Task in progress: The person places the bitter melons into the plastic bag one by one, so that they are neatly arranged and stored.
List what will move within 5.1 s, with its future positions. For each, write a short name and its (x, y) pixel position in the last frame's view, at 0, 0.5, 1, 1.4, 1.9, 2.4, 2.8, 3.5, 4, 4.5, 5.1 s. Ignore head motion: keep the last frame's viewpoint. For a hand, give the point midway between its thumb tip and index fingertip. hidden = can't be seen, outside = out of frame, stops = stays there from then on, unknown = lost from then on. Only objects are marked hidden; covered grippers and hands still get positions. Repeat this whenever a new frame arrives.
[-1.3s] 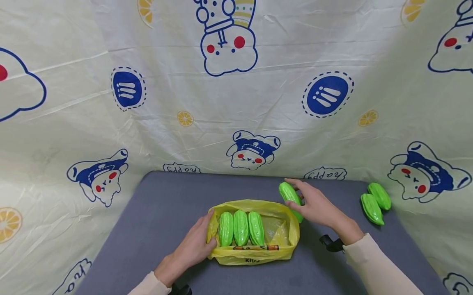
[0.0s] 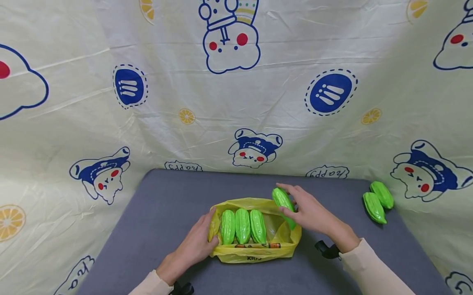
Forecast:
green bitter melon: (285, 206) (283, 209) (280, 212) (280, 213) (279, 215) (278, 218) (277, 218) (275, 220) (274, 222) (274, 226) (273, 227)
right hand: (284, 195) (282, 198) (281, 200) (280, 201) (278, 204) (278, 207) (278, 208) (275, 210) (275, 212) (275, 215) (279, 209)

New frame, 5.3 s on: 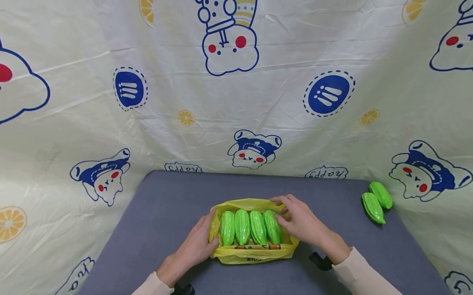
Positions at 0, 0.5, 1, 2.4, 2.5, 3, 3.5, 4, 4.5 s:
right hand: (280, 207) (283, 204) (291, 200) (320, 196) (322, 196) (337, 195) (359, 194) (374, 195) (375, 196)

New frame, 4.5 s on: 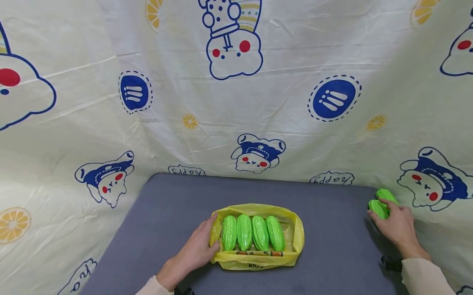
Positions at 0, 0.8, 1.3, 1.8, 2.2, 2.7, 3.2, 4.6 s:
green bitter melon: (380, 212) (379, 214) (377, 218) (375, 222) (372, 222) (366, 219) (360, 217) (326, 209)
right hand: (382, 203) (381, 207) (381, 210) (380, 211) (379, 211) (373, 209) (367, 208) (331, 201)

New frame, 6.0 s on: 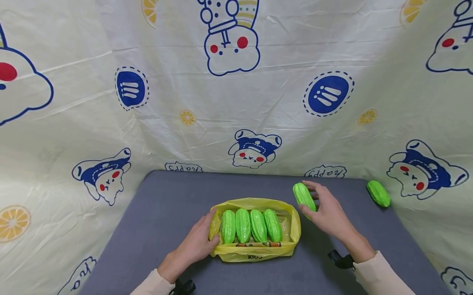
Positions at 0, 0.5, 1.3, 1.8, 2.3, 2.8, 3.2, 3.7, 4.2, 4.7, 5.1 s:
green bitter melon: (305, 199) (299, 199) (287, 201) (278, 204) (269, 208) (261, 213) (255, 216) (252, 219) stops
right hand: (308, 193) (303, 193) (289, 194) (281, 197) (270, 200) (262, 203) (256, 206) (254, 209) (255, 208) (261, 207) (267, 204)

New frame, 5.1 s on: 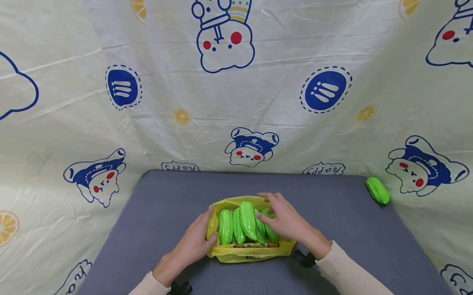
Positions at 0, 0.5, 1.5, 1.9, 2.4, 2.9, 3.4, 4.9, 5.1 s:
green bitter melon: (378, 190) (378, 190) (378, 190) (378, 190) (378, 190) (378, 190) (378, 190) (361, 194) (360, 194)
right hand: (265, 203) (273, 201) (302, 193) (316, 185) (336, 184) (355, 181) (368, 181) (368, 189) (367, 187)

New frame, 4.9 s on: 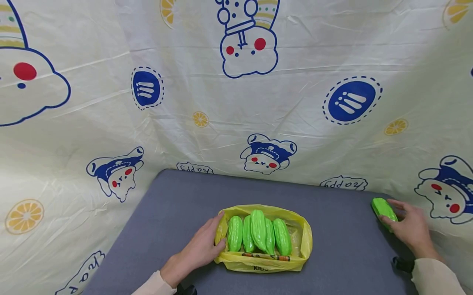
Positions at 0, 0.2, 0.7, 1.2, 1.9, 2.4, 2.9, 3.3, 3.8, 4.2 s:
green bitter melon: (386, 213) (384, 214) (380, 213) (378, 211) (368, 208) (358, 209) (348, 211) (344, 210) (339, 211) (333, 211)
right hand: (392, 207) (391, 206) (390, 208) (388, 207) (375, 204) (364, 206) (355, 207) (351, 206) (345, 206) (340, 206)

